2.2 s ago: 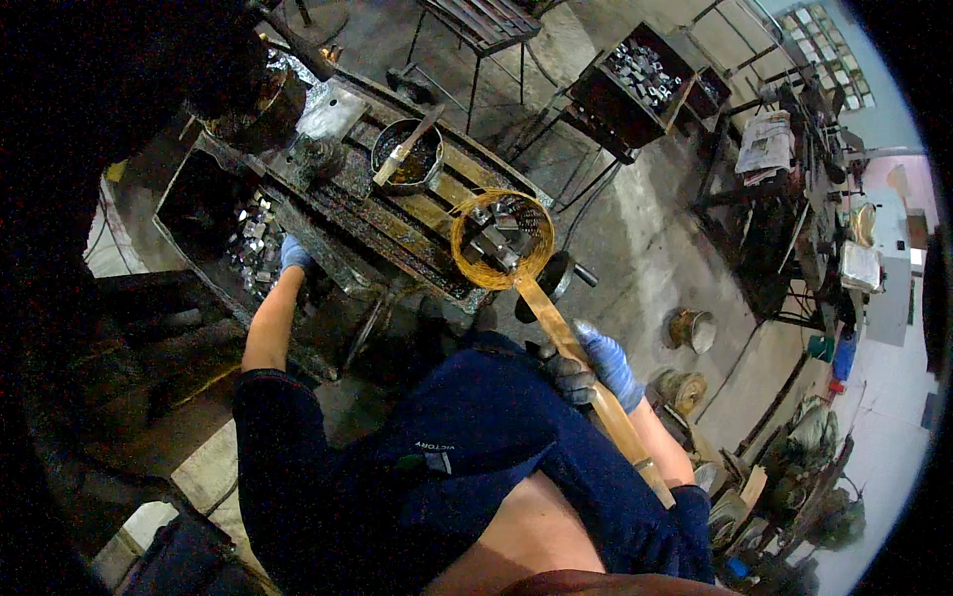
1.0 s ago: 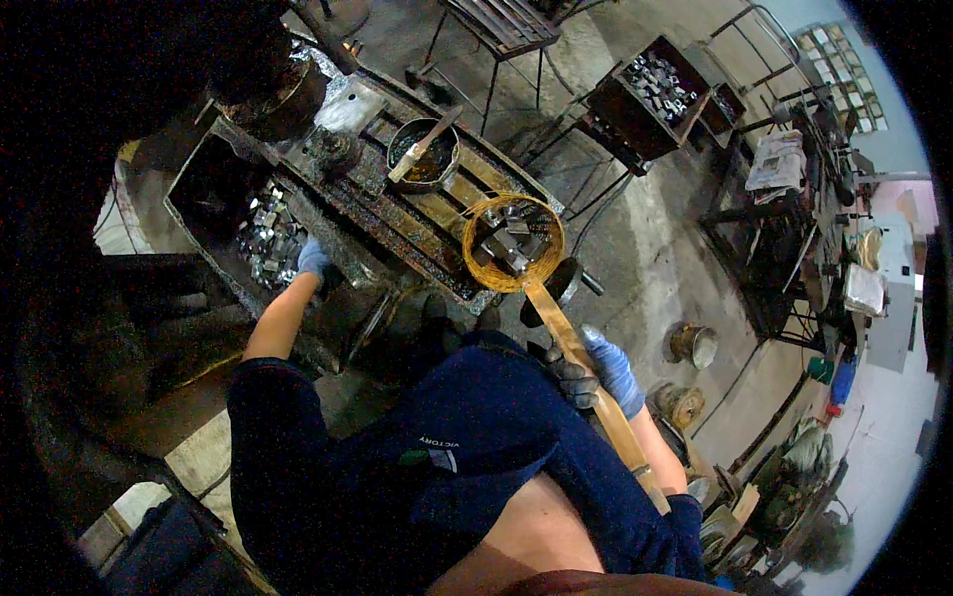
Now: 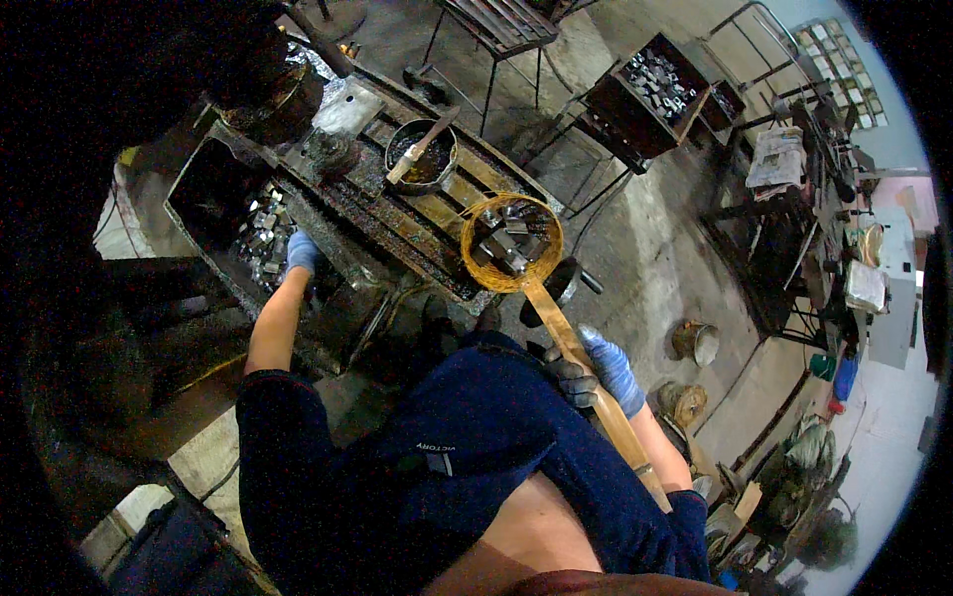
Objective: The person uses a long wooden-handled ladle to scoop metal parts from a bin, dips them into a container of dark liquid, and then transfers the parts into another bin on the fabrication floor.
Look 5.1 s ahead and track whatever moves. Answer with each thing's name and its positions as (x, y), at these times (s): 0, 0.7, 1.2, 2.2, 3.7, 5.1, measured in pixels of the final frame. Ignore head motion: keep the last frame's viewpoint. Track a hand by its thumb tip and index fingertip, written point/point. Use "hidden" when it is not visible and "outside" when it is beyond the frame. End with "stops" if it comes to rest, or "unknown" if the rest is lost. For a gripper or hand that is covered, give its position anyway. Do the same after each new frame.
wooden-handled wire ladle: (546, 310) (576, 324) (579, 330) (553, 328) (565, 324) (550, 311)
handful of square metal parts: hidden (453, 240) (527, 238) hidden hidden hidden
left hand: (322, 235)/(315, 233) (466, 258)/(464, 214) (528, 244)/(526, 223) (379, 231)/(379, 211) (464, 279)/(464, 246) (333, 282)/(328, 257)
right hand: (586, 327)/(553, 351) (606, 326)/(584, 342) (606, 326)/(583, 345) (600, 338)/(568, 350) (599, 324)/(567, 344) (599, 323)/(566, 342)

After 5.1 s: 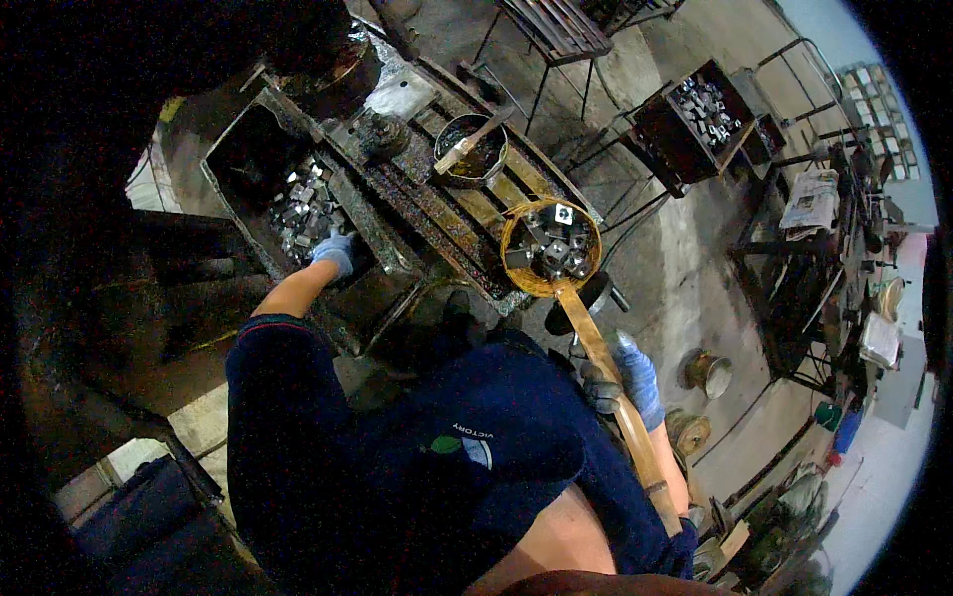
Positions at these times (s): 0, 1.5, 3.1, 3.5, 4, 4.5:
wooden-handled wire ladle: (576, 314) (592, 309) (602, 340) (598, 338) (595, 339) (587, 340)
handful of square metal parts: hidden hidden (554, 220) (534, 223) (525, 234) hidden
left hand: (355, 259)/(353, 233) (350, 235)/(348, 224) (564, 226)/(565, 196) (529, 234)/(533, 216) (523, 244)/(523, 213) (484, 221)/(481, 195)

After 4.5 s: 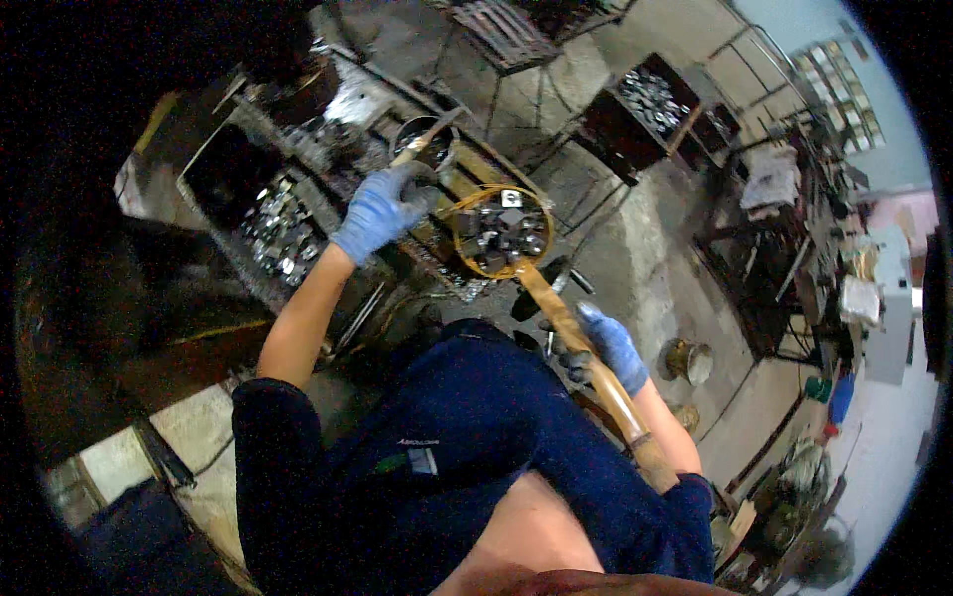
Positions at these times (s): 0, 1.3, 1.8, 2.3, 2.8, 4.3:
wooden-handled wire ladle: (546, 301) (529, 284) (531, 279) (539, 271) (545, 280) (576, 301)
handful of square metal parts: hidden hidden hidden hidden (287, 193) (533, 229)
left hand: (432, 194)/(429, 174) (309, 227)/(300, 207) (320, 212)/(310, 205) (325, 208)/(318, 206) (308, 197)/(299, 186) (536, 251)/(544, 225)
right hand: (584, 303)/(554, 319) (579, 302)/(555, 318) (577, 301)/(556, 314) (581, 288)/(554, 302) (583, 292)/(560, 310) (591, 285)/(564, 311)

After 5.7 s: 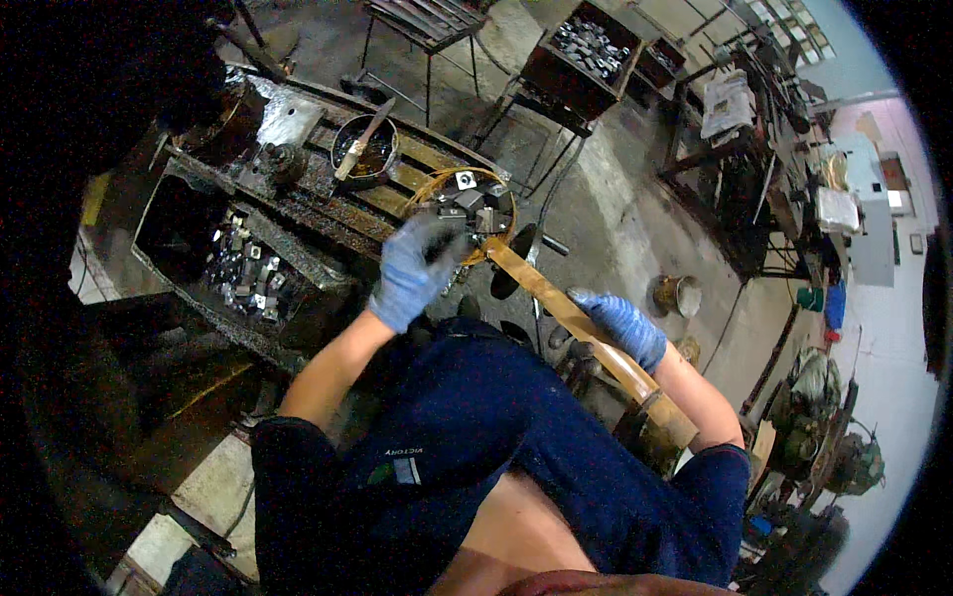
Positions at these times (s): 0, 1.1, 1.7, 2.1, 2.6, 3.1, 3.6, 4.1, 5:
wooden-handled wire ladle: (535, 283) (698, 376) (744, 451) (741, 472) (723, 464) (712, 446) (698, 464) (698, 462) (704, 452)
open metal bucket: (751, 472) (751, 472) (751, 472) (751, 472) (739, 454) (729, 453) (727, 467) (733, 470) (730, 461)
left hand: (460, 244)/(458, 224) (692, 351)/(696, 347) (739, 445)/(732, 449) (756, 410)/(754, 404) (741, 430)/(740, 426) (738, 440)/(738, 438) (734, 451)/(735, 450) (736, 450)/(736, 449) (735, 441)/(734, 439)
right hand: (574, 295)/(561, 316) (717, 411)/(704, 422) (749, 466)/(744, 463) (738, 480)/(732, 476) (723, 468)/(716, 463) (710, 454)/(709, 447) (699, 462)/(692, 462) (699, 463)/(697, 460) (707, 450)/(703, 450)

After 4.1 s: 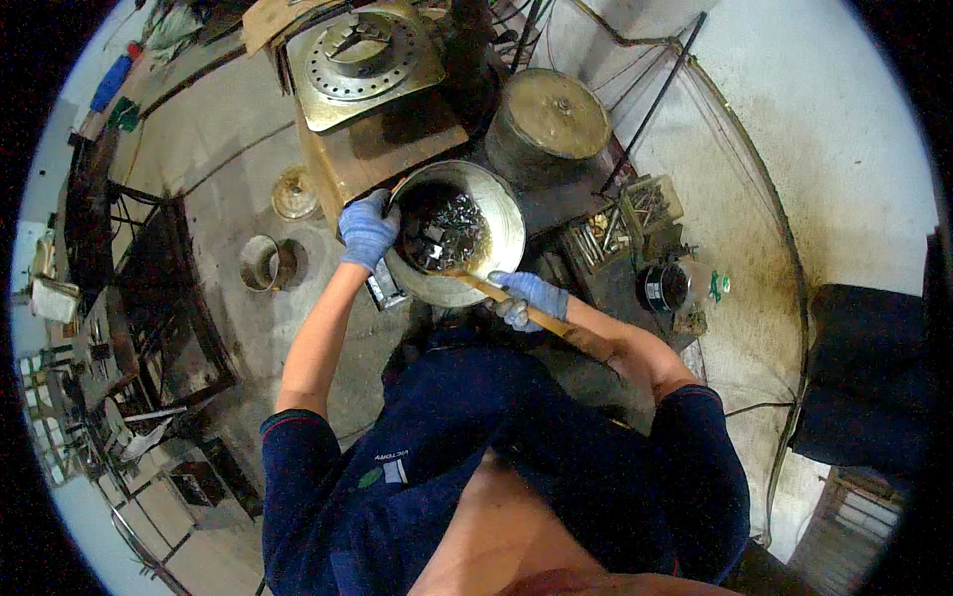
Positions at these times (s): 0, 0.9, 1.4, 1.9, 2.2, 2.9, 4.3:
wooden-handled wire ladle: (494, 292) (478, 307) (479, 293) (488, 274) (496, 276) (466, 289) (505, 268)
left hand: (396, 208)/(389, 197) (384, 217)/(378, 211) (382, 215)/(378, 209) (392, 188)/(387, 180) (399, 185)/(394, 176) (379, 203)/(373, 190) (378, 208)/(372, 191)
right hand: (491, 282)/(495, 300) (468, 300)/(477, 314) (481, 296)/(498, 312) (480, 272)/(491, 291) (488, 262)/(487, 280) (463, 287)/(469, 297) (492, 260)/(505, 274)

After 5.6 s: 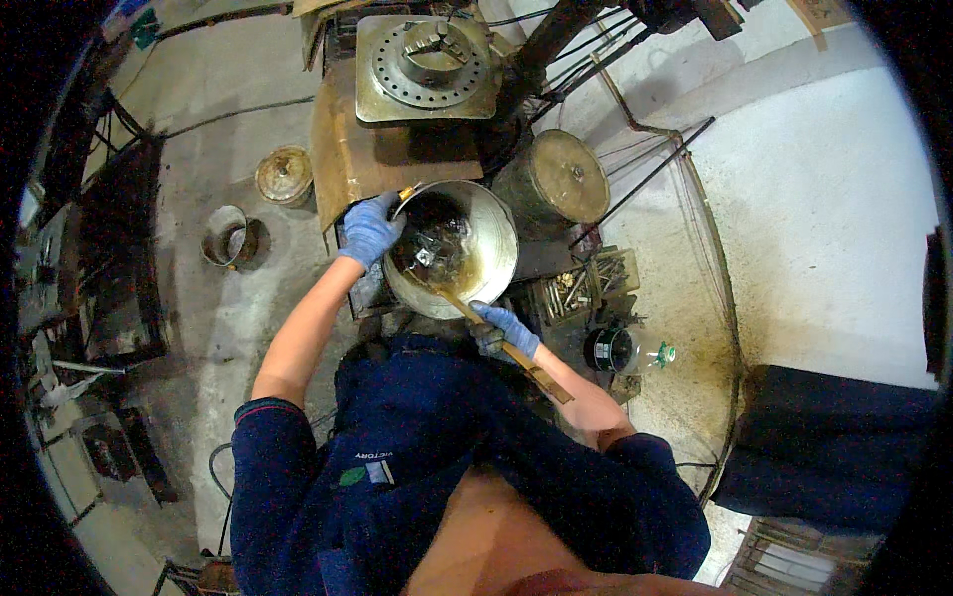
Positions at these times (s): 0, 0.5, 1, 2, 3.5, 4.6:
wooden-handled wire ladle: (471, 314) (453, 294) (425, 286) (518, 295) (605, 314) (600, 312)
open metal bucket: (450, 249) (440, 228) (413, 219) (432, 195) (453, 185) (450, 187)
left hand: (403, 214)/(397, 196) (387, 211)/(380, 195) (360, 206)/(353, 199) (385, 160)/(377, 156) (420, 156)/(409, 154) (416, 157)/(406, 153)
right hand: (479, 302)/(477, 315) (457, 288)/(456, 302) (430, 273)/(420, 289) (537, 330)/(534, 356) (612, 331)/(591, 353) (607, 329)/(591, 356)

